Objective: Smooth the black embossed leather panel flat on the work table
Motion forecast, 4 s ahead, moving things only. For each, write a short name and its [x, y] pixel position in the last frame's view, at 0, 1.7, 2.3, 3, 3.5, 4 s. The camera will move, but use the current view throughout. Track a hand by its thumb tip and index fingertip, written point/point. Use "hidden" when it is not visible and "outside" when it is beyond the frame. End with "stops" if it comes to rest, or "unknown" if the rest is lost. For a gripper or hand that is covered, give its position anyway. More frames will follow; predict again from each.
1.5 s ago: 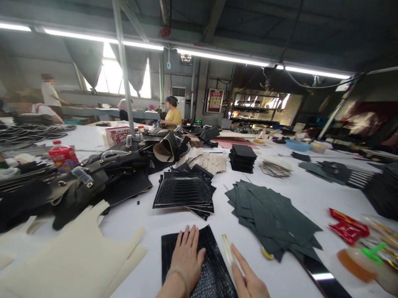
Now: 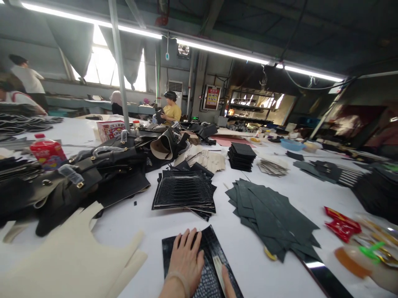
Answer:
black embossed leather panel: [200, 268] [198, 267] [199, 279] [190, 262] [193, 263] [192, 255]
cream flat smoothing tool: hidden [220, 256] [251, 245] [220, 243] [225, 251] [231, 261]
left hand: [204, 251]/[202, 234] [203, 256]/[210, 238] [186, 255]/[183, 257] [222, 265]/[219, 242] [221, 264]/[218, 241] [219, 264]/[218, 241]

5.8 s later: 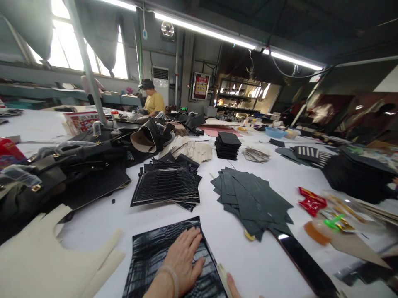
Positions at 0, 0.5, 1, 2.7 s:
black embossed leather panel: [171, 263] [169, 272] [166, 282] [166, 287]
cream flat smoothing tool: hidden hidden [223, 285] [238, 276]
left hand: [203, 261]/[203, 237] [202, 274]/[208, 247] outside/[199, 265] [202, 278]/[190, 248]

